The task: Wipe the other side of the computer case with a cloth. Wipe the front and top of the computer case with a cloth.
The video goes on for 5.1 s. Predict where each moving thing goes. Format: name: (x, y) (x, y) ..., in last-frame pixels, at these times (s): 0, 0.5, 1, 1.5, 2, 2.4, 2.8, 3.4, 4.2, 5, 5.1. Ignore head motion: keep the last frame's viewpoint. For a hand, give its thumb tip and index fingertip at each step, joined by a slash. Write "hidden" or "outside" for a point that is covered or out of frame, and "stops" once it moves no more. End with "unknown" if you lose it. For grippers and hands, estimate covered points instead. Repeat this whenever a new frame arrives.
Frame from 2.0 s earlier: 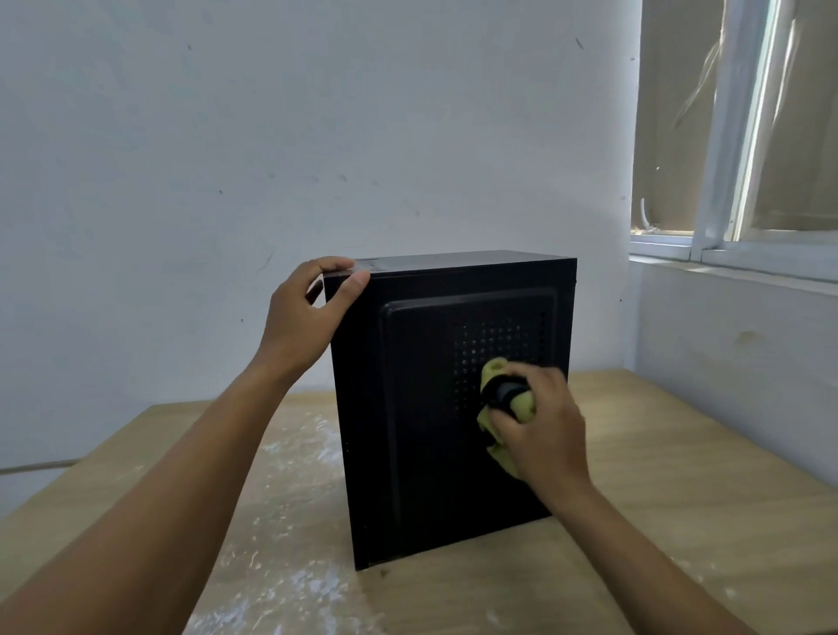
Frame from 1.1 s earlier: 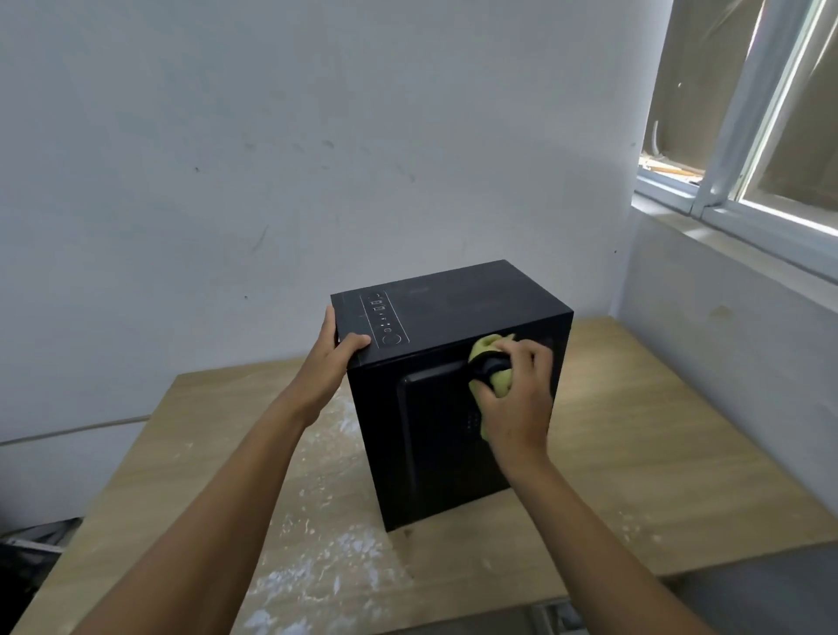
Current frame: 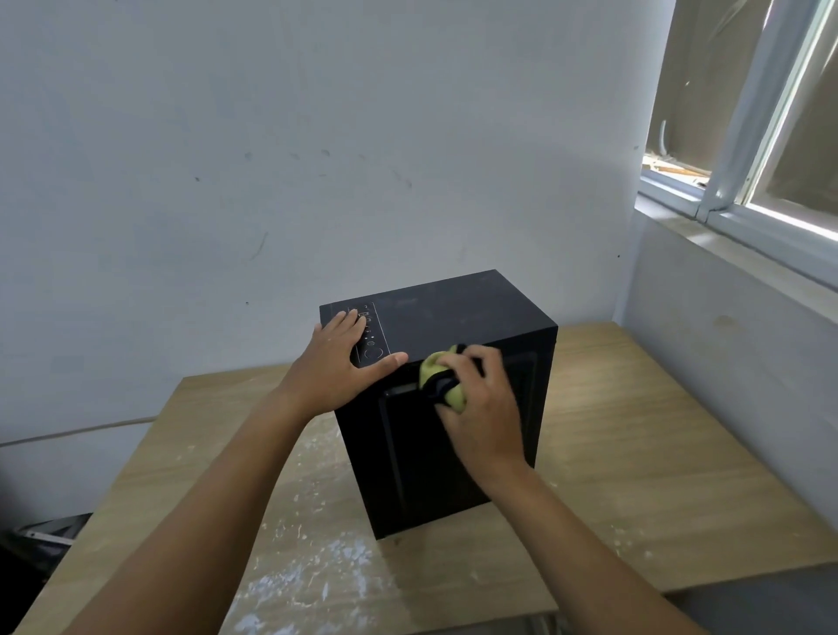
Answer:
black computer case: (439, 393) (438, 398) (435, 398) (434, 397) (433, 395) (430, 399) (423, 392) (411, 393) (373, 407) (400, 401) (411, 399)
green cloth with black trim: (445, 377) (558, 378) (544, 369) (551, 371) (528, 373) (520, 369) (519, 345) (490, 301) (455, 403) (492, 398) (508, 392)
left hand: (402, 359)/(362, 313) (408, 357)/(365, 313) (412, 357)/(368, 312) (389, 320)/(360, 325) (384, 301)/(372, 308) (378, 298)/(370, 307) (381, 301)/(361, 311) (377, 322)/(334, 338) (353, 340)/(347, 327) (375, 343)/(362, 321) (385, 342)/(370, 320)
right hand: (431, 405)/(440, 363) (545, 383)/(560, 355) (531, 370)/(546, 343) (523, 344)/(568, 320) (494, 319)/(540, 319) (511, 316)/(531, 328) (511, 296)/(522, 312) (470, 269)/(484, 264) (403, 361)/(457, 343) (446, 386)/(457, 351) (460, 383)/(468, 347)

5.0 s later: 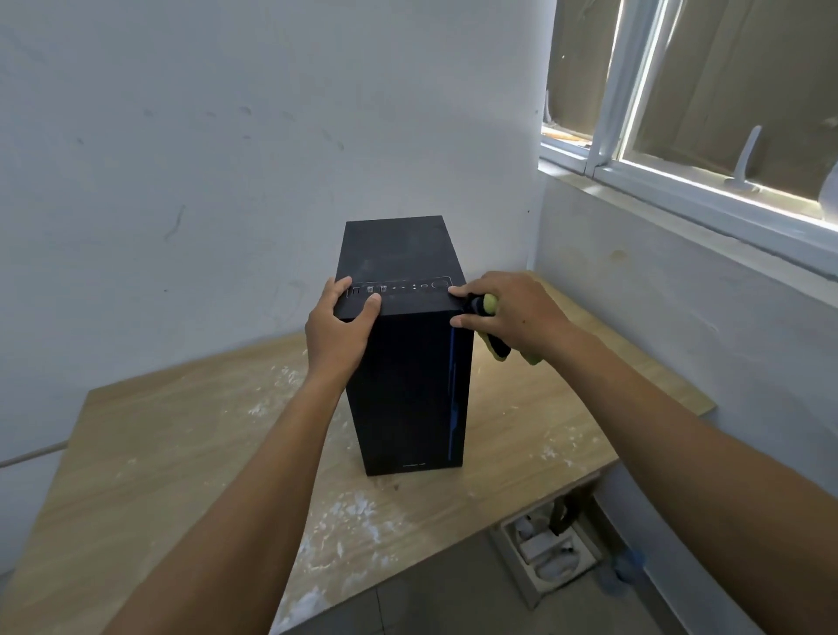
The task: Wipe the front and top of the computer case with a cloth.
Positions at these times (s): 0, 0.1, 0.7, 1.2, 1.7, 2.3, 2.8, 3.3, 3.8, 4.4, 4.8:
black computer case: (406, 344) (415, 342) (450, 331) (446, 333) (445, 325) (445, 331) (452, 344) (452, 368) (456, 381) stops
green cloth with black trim: (492, 325) (503, 318) (535, 302) (498, 335) (434, 352) (483, 310) (474, 344) (446, 343) (513, 299) (484, 421) (468, 346)
left hand: (374, 293)/(351, 277) (384, 292)/(359, 275) (428, 282)/(391, 269) (432, 286)/(389, 261) (424, 286)/(418, 265) (435, 295)/(427, 275) (437, 297)/(427, 278) stops
right hand: (451, 321)/(451, 291) (461, 317)/(459, 286) (513, 308)/(538, 271) (491, 331)/(501, 298) (427, 370)/(424, 341) (465, 317)/(475, 289) (463, 353)/(464, 315) (434, 348)/(432, 327) (499, 307)/(505, 275) (471, 432)/(472, 412) (456, 353)/(458, 326)

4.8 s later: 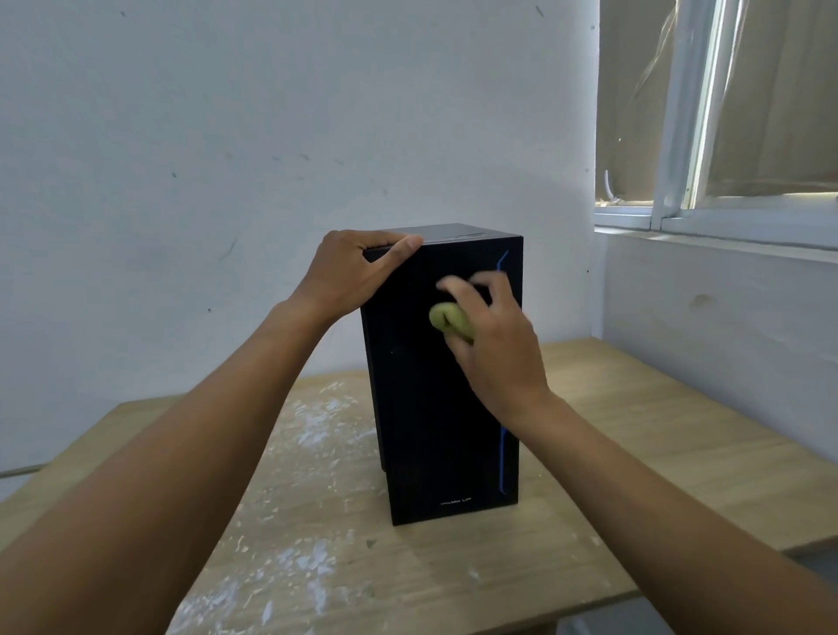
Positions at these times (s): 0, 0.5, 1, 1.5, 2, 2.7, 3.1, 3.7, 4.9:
black computer case: (443, 371) (443, 367) (446, 367) (443, 371) (441, 358) (429, 272) (431, 268) (435, 267) (445, 269)
green cloth with black trim: (457, 314) (390, 439) (386, 364) (467, 397) (484, 216) (451, 215) (414, 227) (399, 225) (371, 224)
left hand: (412, 239)/(416, 240) (413, 237)/(417, 240) (410, 237)/(417, 246) (412, 240)/(416, 241) (415, 244)/(416, 239) (425, 233)/(374, 225) (419, 245)/(387, 231) (439, 263)/(376, 224) (448, 274)/(399, 243)
right hand: (442, 323)/(443, 286) (391, 463)/(376, 425) (373, 373)/(370, 344) (451, 408)/(449, 377) (464, 221)/(473, 182) (431, 205)/(440, 207) (397, 214)/(411, 215) (381, 213)/(392, 218) (368, 222)/(353, 215)

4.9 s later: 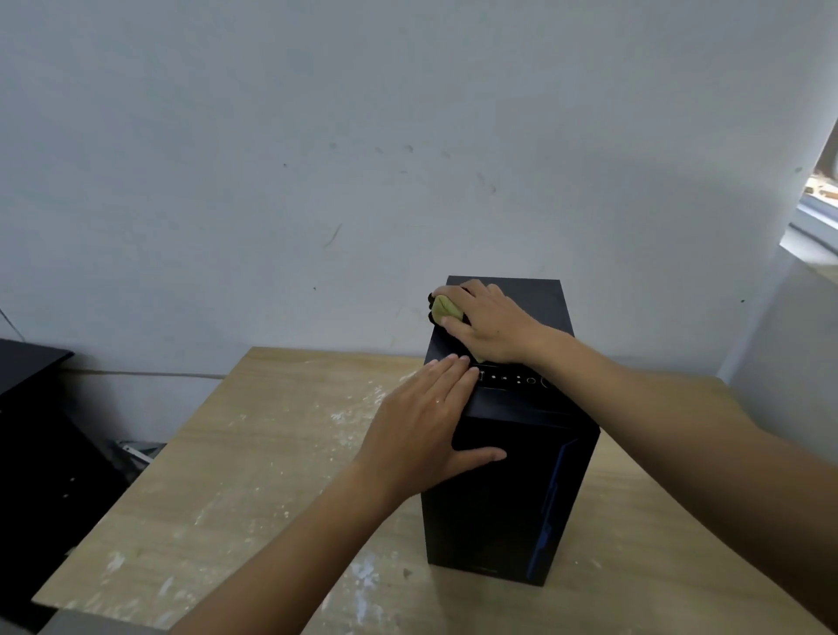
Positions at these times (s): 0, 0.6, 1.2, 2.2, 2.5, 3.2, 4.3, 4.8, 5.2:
green cloth with black trim: (448, 312) (455, 282) (511, 302) (497, 264) (443, 279) (546, 367) (468, 481) (473, 583) (454, 556)
left hand: (503, 445)/(466, 367) (506, 442)/(475, 365) (509, 448)/(475, 367) (507, 446)/(476, 367) (510, 446)/(478, 368) (497, 452)/(464, 351) (426, 457)/(460, 405) (500, 552)/(493, 499) (440, 490)/(423, 504)
right hand: (444, 316)/(433, 293) (455, 284)/(444, 269) (508, 309)/(499, 288) (498, 269)/(497, 253) (442, 282)/(434, 267) (540, 371)/(525, 345) (470, 440)/(467, 416) (445, 449)/(475, 472) (505, 422)/(521, 470)

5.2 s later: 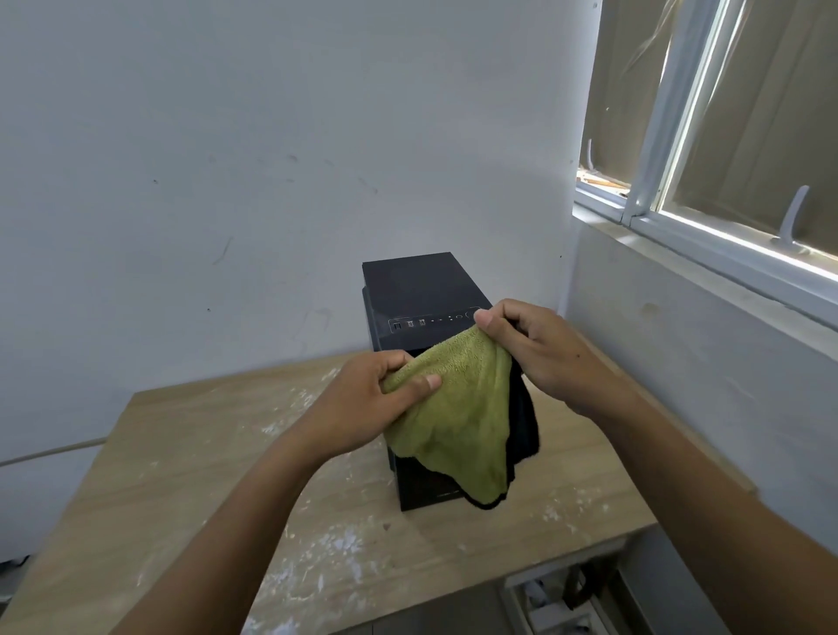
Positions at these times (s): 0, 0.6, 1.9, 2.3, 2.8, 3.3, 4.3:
green cloth with black trim: (461, 411) (407, 400) (293, 404) (228, 439) (232, 457) (260, 415) (276, 415)
left hand: (439, 376)/(427, 394) (364, 367)/(372, 358) (245, 386)/(234, 376) (196, 426)/(173, 406) (188, 448)/(199, 436) (233, 413)/(234, 400) (266, 425)/(257, 407)
right hand: (474, 311)/(488, 342) (444, 355)/(437, 342) (328, 379)/(342, 355) (266, 423)/(251, 401) (267, 425)/(265, 404) (285, 395)/(283, 386) (285, 421)/(293, 402)

